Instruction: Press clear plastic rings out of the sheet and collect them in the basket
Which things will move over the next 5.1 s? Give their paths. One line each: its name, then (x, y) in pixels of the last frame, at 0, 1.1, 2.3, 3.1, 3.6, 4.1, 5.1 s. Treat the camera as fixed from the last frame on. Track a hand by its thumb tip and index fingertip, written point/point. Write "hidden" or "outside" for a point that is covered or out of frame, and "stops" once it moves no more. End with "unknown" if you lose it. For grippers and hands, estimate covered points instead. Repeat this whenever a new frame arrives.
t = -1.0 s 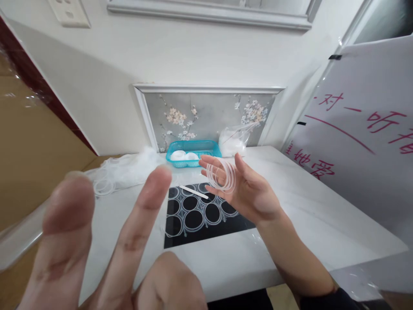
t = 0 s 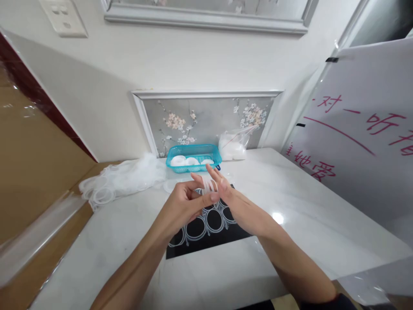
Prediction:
bunch of clear plastic rings: (210, 185) (209, 203) (214, 205) (211, 207) (204, 206) (209, 200) (199, 204)
left hand: (218, 200)/(215, 196) (214, 234)/(201, 246) (208, 219)/(203, 238) (212, 222)/(208, 232) (225, 225)/(204, 244) (216, 227)/(192, 241) (202, 233)/(198, 241)
right hand: (217, 183)/(199, 171) (212, 203)/(198, 189) (210, 213)/(200, 208) (220, 199)/(202, 209) (232, 200)/(186, 189) (239, 159)/(196, 187) (211, 219)/(193, 188)

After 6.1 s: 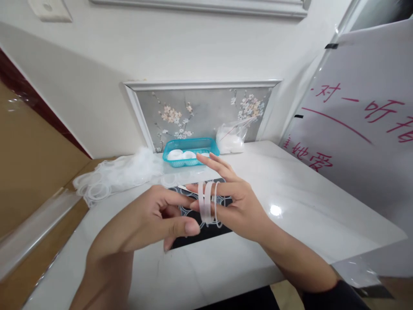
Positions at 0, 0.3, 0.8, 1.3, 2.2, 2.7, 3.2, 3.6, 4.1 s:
bunch of clear plastic rings: (208, 203) (200, 205) (201, 206) (201, 200) (205, 205) (207, 205) (209, 205) (206, 211) (205, 207)
left hand: (201, 228)/(203, 224) (205, 199)/(188, 225) (212, 210)/(198, 228) (209, 216)/(182, 234) (213, 241)/(177, 254) (213, 243)/(173, 250) (212, 238)/(191, 252) (214, 246)/(197, 260) (213, 233)/(184, 251)
right hand: (194, 204)/(182, 193) (191, 212)/(179, 186) (195, 215)/(178, 185) (213, 224)/(177, 202) (219, 225)/(183, 186) (222, 242)/(184, 189) (220, 247)/(187, 197) (200, 214)/(193, 218) (205, 211)/(203, 221)

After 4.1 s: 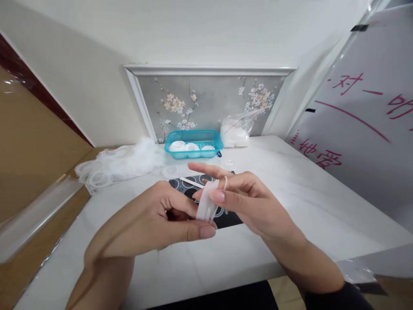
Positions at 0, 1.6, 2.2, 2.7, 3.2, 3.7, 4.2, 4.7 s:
bunch of clear plastic rings: (208, 201) (201, 190) (200, 191) (186, 195) (214, 127) (205, 148) (203, 151) hidden
left hand: (215, 230)/(183, 246) (186, 171)/(184, 190) (197, 181)/(197, 211) (177, 159)/(183, 202) (159, 157)/(161, 178) (149, 167)/(148, 184) (154, 161)/(154, 178) (181, 180)/(177, 193)
right hand: (209, 206)/(206, 217) (212, 165)/(193, 184) (200, 197)/(200, 196) (183, 194)/(178, 186) (205, 129)/(203, 122) (208, 149)/(207, 152) (205, 148)/(205, 150) unknown

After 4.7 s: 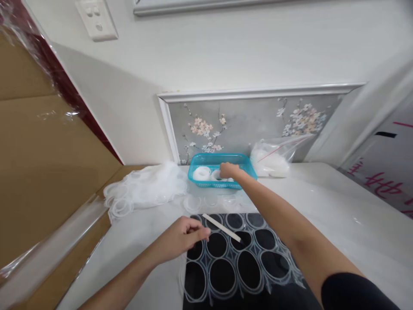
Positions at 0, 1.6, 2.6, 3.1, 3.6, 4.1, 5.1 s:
long flat tweezers: (222, 227) (318, 274) outside (294, 225) (293, 202) (225, 241) (225, 250)
clear plastic sheet of pre-cut rings: (232, 238) (238, 243) (246, 294) (243, 281) (240, 246) (244, 261) (243, 264)
left hand: (212, 230)/(206, 244) outside outside (192, 237)/(187, 240) (192, 198)/(188, 192) (198, 278)/(199, 262) (199, 278)/(199, 258)

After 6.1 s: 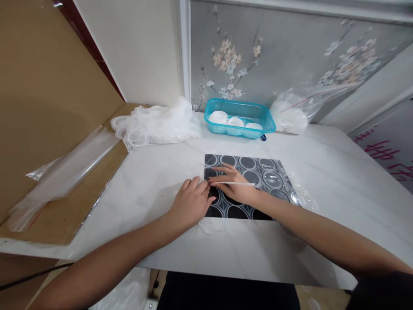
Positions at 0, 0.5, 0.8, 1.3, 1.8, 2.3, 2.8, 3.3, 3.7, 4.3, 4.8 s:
long flat tweezers: (234, 183) (234, 159) (233, 163) (228, 162) (280, 135) (258, 169) (248, 191) (276, 174) (275, 174) (328, 145) (290, 176)
left hand: (213, 196)/(209, 186) (218, 200)/(211, 189) (217, 205)/(207, 197) (214, 192)/(210, 175) (216, 196)/(207, 185) (234, 211)/(228, 190) (235, 213)/(228, 193) (247, 211)/(241, 188) (257, 218)/(246, 191) (258, 226)/(248, 195) (262, 210)/(256, 184)
right hand: (214, 184)/(207, 186) (218, 160)/(213, 161) (217, 164)/(212, 166) (217, 165)/(214, 171) (249, 135)/(241, 137) (234, 176)/(230, 180) (233, 183)/(226, 183) (257, 176)/(251, 180) (258, 176)/(252, 181) (292, 152)/(281, 151) (280, 176)/(271, 180)

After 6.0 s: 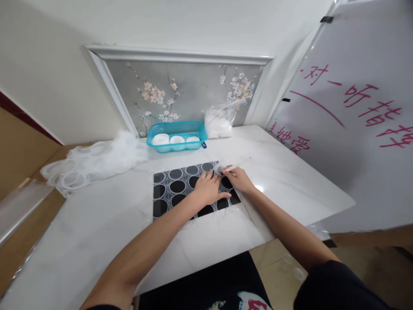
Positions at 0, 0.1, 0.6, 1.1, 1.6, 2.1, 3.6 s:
long flat tweezers: (230, 169) (230, 168) (228, 168) (257, 141) (222, 158) (170, 184) (194, 182)
left hand: (230, 194)/(221, 176) (230, 194)/(221, 176) (229, 196)/(221, 177) (230, 199)/(223, 179) (216, 226)/(213, 198) (182, 237)/(178, 210) (192, 225)/(189, 203)
right hand: (223, 169)/(221, 173) (223, 169)/(221, 173) (224, 169)/(222, 173) (245, 146)/(240, 145) (210, 165)/(208, 167) (158, 197)/(159, 201) (179, 193)/(178, 196)

